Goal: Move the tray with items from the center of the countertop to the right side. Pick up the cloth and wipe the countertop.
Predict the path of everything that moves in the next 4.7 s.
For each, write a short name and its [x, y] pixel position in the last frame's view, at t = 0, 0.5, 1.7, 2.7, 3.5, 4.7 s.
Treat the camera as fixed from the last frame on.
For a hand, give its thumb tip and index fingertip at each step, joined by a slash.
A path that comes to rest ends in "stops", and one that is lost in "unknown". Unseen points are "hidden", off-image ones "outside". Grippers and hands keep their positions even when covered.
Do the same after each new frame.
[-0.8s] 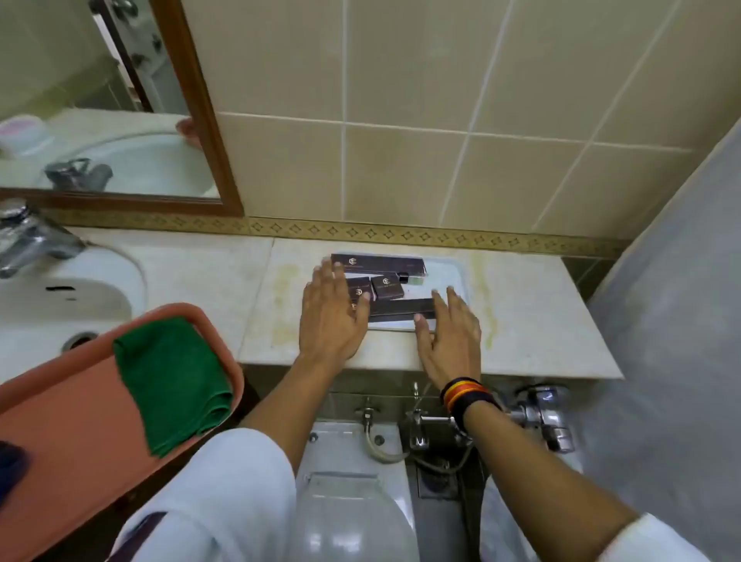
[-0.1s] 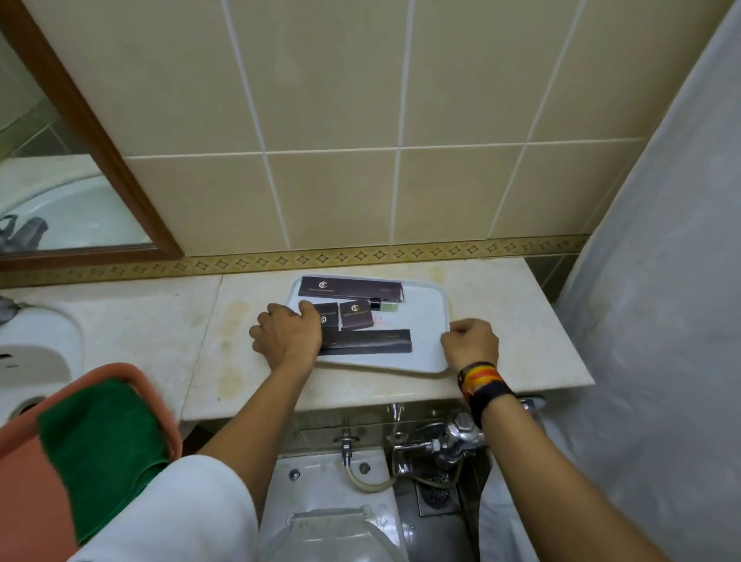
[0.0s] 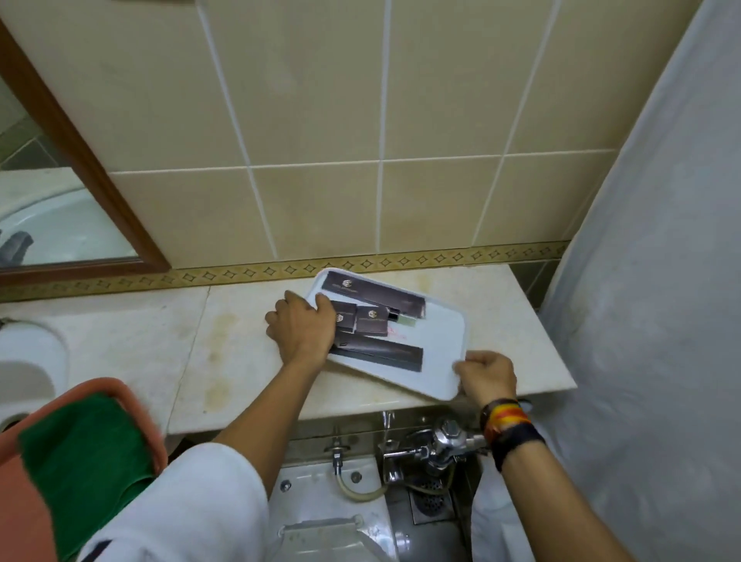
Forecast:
white tray with toiletry boxes: [386, 334] [527, 342] [515, 326] stops
green cloth: [85, 472] [85, 472] [85, 472] [274, 361] [423, 378] [347, 338]
left hand: [316, 295]/[298, 305] [494, 269]/[475, 257] [127, 384]/[107, 346] [264, 352]/[257, 322] [317, 347]/[312, 321] [308, 353]/[308, 321]
right hand: [457, 368]/[459, 362] [523, 412]/[528, 411] [192, 382]/[204, 329] [303, 387]/[292, 357] [392, 375]/[416, 354] [387, 305]/[392, 293]

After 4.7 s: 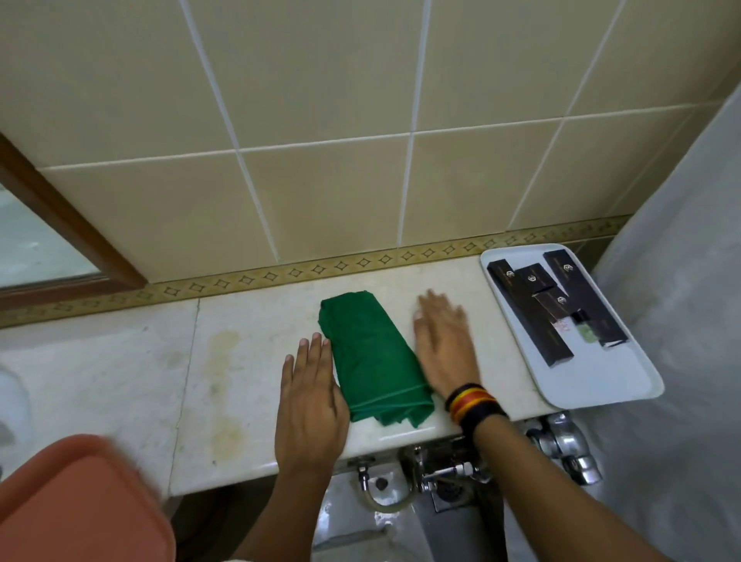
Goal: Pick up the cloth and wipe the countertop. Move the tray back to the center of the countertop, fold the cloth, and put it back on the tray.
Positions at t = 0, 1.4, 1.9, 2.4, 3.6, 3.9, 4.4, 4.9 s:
white tray with toiletry boxes: [567, 326] [567, 326] [567, 326] [572, 326] [398, 340] [404, 344] stops
green cloth: [373, 358] [238, 407] [204, 375] [200, 396] [187, 396] [189, 377] [149, 402] outside
left hand: [328, 382]/[322, 340] [258, 375]/[228, 347] [238, 346]/[217, 315] [392, 356]/[368, 313] [199, 345]/[202, 331] [181, 326]/[163, 312] [143, 334]/[134, 309] outside
right hand: [418, 315]/[418, 297] [418, 323]/[422, 304] [413, 325]/[420, 303] [571, 388]/[591, 400] [439, 343]/[448, 318] [199, 393]/[233, 372] [188, 418]/[210, 392] outside

